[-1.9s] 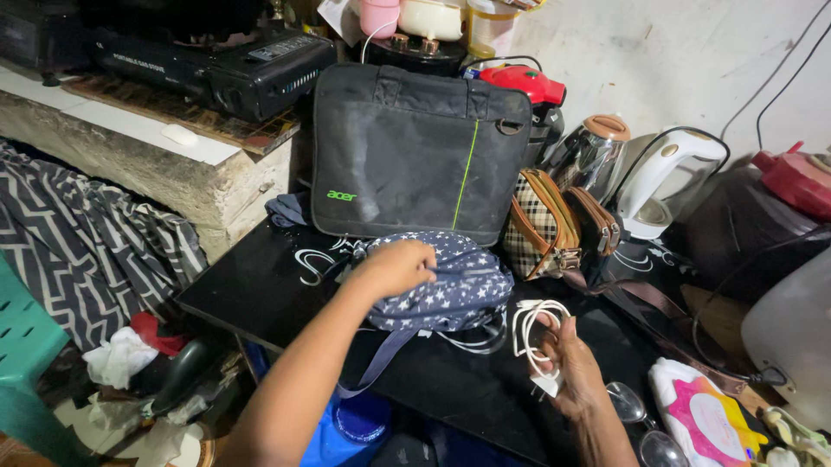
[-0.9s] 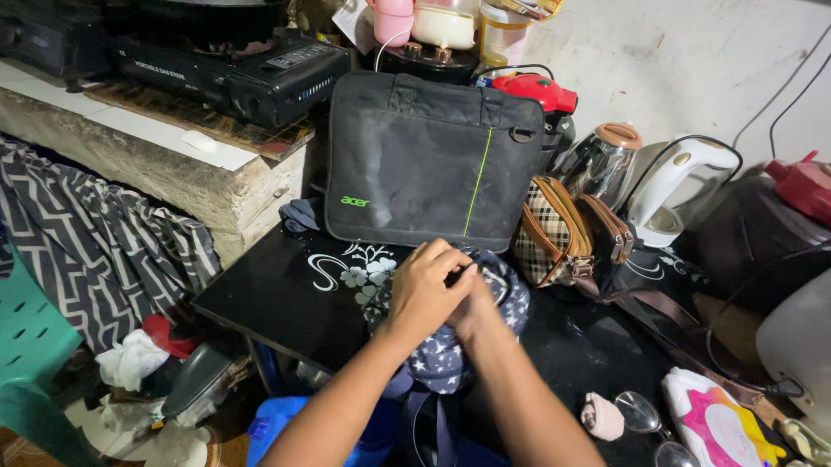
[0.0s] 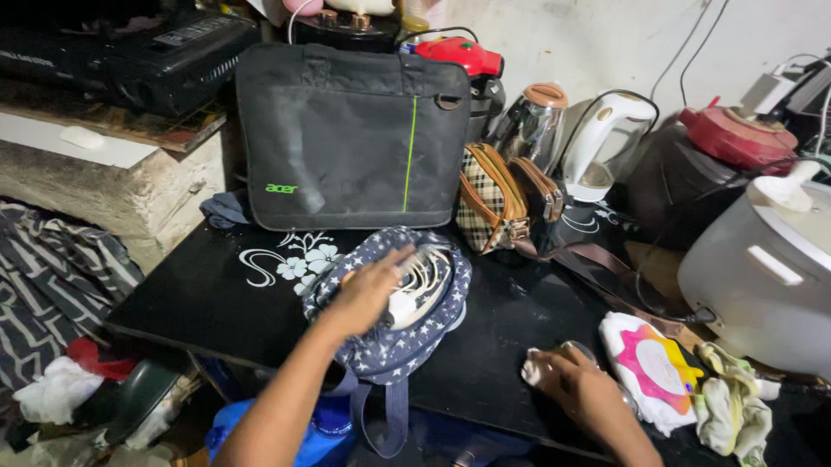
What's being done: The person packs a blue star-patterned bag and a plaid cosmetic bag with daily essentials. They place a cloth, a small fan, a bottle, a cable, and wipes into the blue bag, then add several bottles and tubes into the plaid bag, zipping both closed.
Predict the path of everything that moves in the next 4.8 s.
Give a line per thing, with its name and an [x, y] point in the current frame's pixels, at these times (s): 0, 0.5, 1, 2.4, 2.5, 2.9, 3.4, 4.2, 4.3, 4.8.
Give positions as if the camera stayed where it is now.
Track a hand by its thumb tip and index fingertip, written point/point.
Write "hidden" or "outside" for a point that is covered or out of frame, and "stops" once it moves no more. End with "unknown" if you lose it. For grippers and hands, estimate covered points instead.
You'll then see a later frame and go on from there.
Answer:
blue star-patterned bag: [390, 309] [397, 309] [394, 304] [394, 301] [395, 301] [396, 292] [396, 302] stops
eyeglasses: [591, 367] [591, 367] [579, 363] hidden hidden hidden hidden [423, 278] stops
pink and yellow sun-shaped pouch: [658, 367] [658, 367] [658, 367] [658, 367] [658, 367] [658, 367] [658, 367] [647, 351] [648, 356] [660, 369]
left hand: [398, 268]/[417, 250] [403, 266]/[419, 236] [401, 278]/[408, 261] [360, 279]/[393, 259] [353, 286]/[385, 271] [363, 312]/[378, 291] [421, 354]/[409, 281] [392, 290]/[397, 270] [386, 284]/[394, 267] [411, 291]/[417, 259]
right hand: [546, 387]/[538, 351] [409, 307]/[409, 271] [571, 359]/[580, 330] [454, 294]/[456, 286] [431, 314]/[434, 302] [362, 355]/[375, 341] [618, 337]/[656, 315] [636, 347]/[669, 341] [642, 347]/[676, 343] [697, 343]/[709, 335]

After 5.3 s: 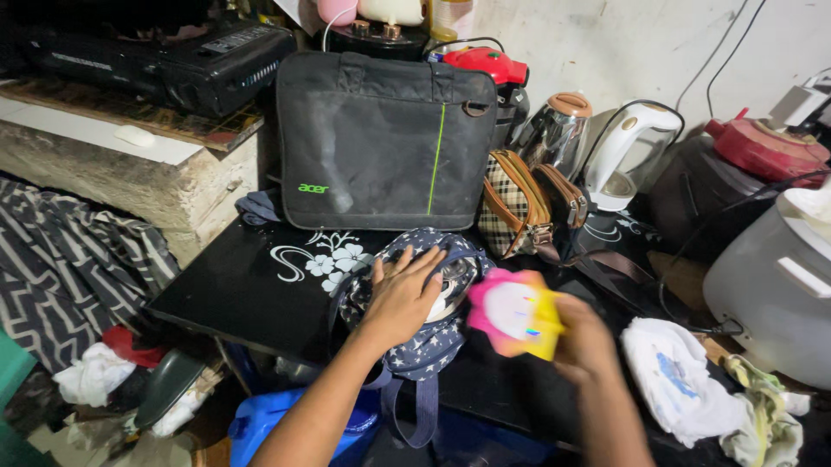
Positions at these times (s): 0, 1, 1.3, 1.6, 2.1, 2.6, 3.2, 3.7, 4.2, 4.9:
blue star-patterned bag: [415, 302] [419, 291] [423, 292] [421, 292] [431, 291] [434, 284] [436, 263] [383, 236] [396, 240] [456, 257]
left hand: [439, 279]/[442, 255] [372, 304]/[396, 285] [367, 313]/[398, 296] [381, 324]/[406, 302] [427, 314]/[426, 306] [368, 252]/[375, 250] [369, 213]/[392, 228] [309, 217]/[333, 208] [399, 286]/[343, 223] [395, 212]/[398, 200]
right hand: [562, 299]/[535, 296] [403, 342]/[405, 326] [379, 362]/[399, 344] [393, 357]/[396, 338] [461, 316]/[458, 306] [517, 263]/[517, 253] [552, 269]/[547, 260] [513, 298]/[503, 279] [499, 320]/[492, 304] [512, 292]/[523, 248]

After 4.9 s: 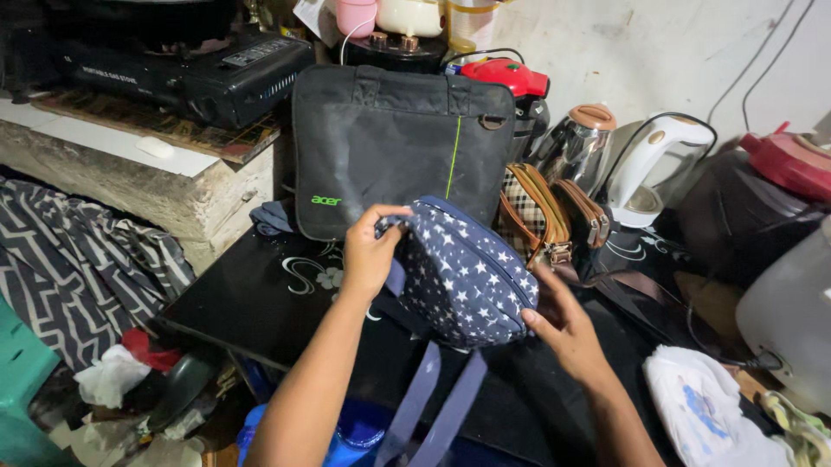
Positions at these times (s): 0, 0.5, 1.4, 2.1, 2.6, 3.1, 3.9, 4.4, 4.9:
blue star-patterned bag: [465, 275] [409, 250] [457, 259] [497, 320] [504, 340] [502, 350] [494, 355] [492, 362] [480, 331]
white cloth with blue print: [704, 411] [704, 411] [704, 411] [704, 411] [670, 400] [653, 389] [482, 362] [526, 386] hidden
left hand: [403, 228]/[407, 216] [475, 320]/[396, 262] [479, 332]/[460, 333] [423, 286]/[419, 266] [457, 308]/[476, 287] [450, 312]/[478, 289] [453, 342]/[494, 311] [497, 314]/[511, 300] [521, 379]/[543, 326]
right hand: [523, 313]/[535, 266] [465, 285]/[473, 244] [499, 329]/[498, 316] [591, 303]/[592, 291] [659, 396]/[681, 370] [650, 382]/[670, 364] [510, 367]/[492, 328] [498, 447]/[527, 414] [586, 344]/[577, 323]

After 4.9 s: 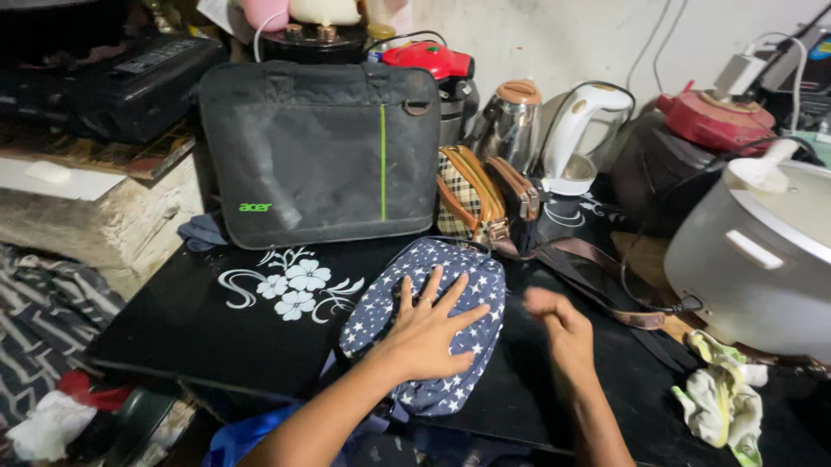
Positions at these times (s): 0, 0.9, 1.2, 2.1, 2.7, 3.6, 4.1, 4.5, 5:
blue star-patterned bag: [426, 322] [435, 336] [431, 329] [421, 311] [410, 218] [370, 227] [388, 237] [380, 228] [372, 222]
left hand: [471, 362]/[487, 307] [499, 263]/[487, 265] [494, 254]/[485, 256] [446, 401]/[438, 362] [325, 188]/[331, 184] [397, 306]/[352, 238] [378, 154]/[389, 154] [336, 151]/[340, 132] [418, 259]/[407, 219]
right hand: [534, 316]/[524, 298] [507, 284]/[508, 281] [515, 294]/[518, 294] [491, 313]/[479, 306] [470, 296]/[486, 271] [422, 316]/[414, 282] [494, 275]/[501, 252] [468, 291]/[474, 263] [531, 271]/[540, 262]

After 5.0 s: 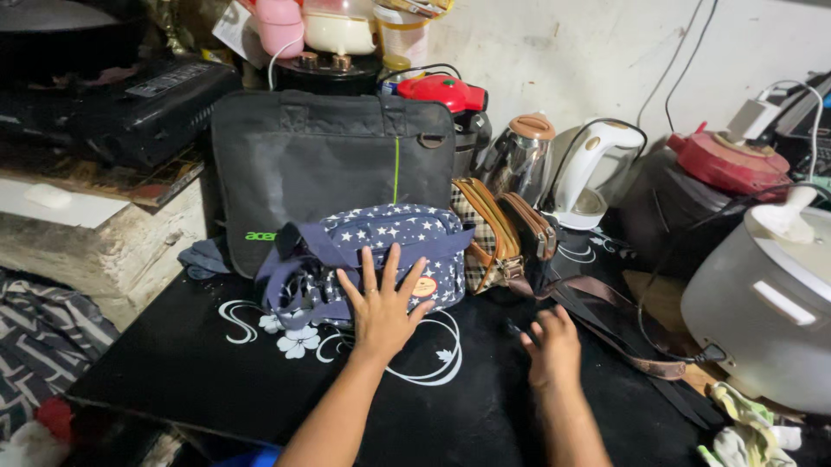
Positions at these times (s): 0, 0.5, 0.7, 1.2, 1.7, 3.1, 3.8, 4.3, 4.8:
plaid cosmetic bag: [487, 235] [487, 235] [487, 235] [527, 299] [555, 385] [533, 351] [533, 385] [537, 406] [531, 409]
dark bag with brown trim and strap: [530, 237] [530, 237] [530, 237] [530, 237] [530, 237] [484, 215] [475, 230] stops
left hand: [433, 301]/[423, 258] [436, 303]/[433, 269] [446, 318]/[452, 283] [416, 302]/[442, 272] [484, 399]/[482, 319] [483, 366]/[471, 295] [479, 379]/[451, 314] [489, 419]/[460, 353] [492, 435]/[456, 362]
right hand: [547, 316]/[555, 306] [575, 281]/[572, 271] [497, 278]/[533, 251] [569, 352]/[577, 330] [643, 435]/[639, 416] [485, 258]/[496, 236] [636, 438]/[605, 366] [484, 419]/[483, 369] [503, 374]/[500, 340]

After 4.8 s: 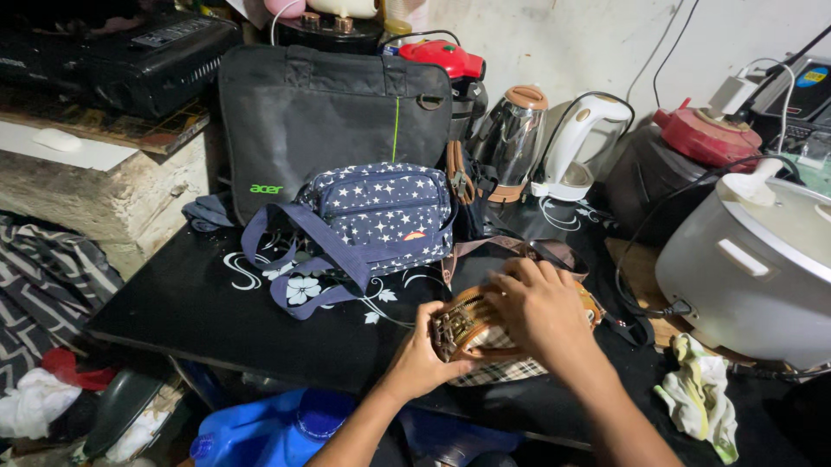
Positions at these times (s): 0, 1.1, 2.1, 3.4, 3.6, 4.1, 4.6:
left hand: [477, 365]/[446, 305] [475, 376]/[459, 310] [483, 370]/[463, 307] [481, 373]/[458, 309] [459, 349]/[455, 292] [499, 305]/[504, 288] [485, 296]/[470, 304]
right hand: [489, 309]/[487, 281] [470, 344]/[465, 304] [508, 313]/[512, 292] [489, 334]/[483, 310] [501, 317]/[505, 305] [493, 339]/[506, 323] [473, 335]/[482, 324]

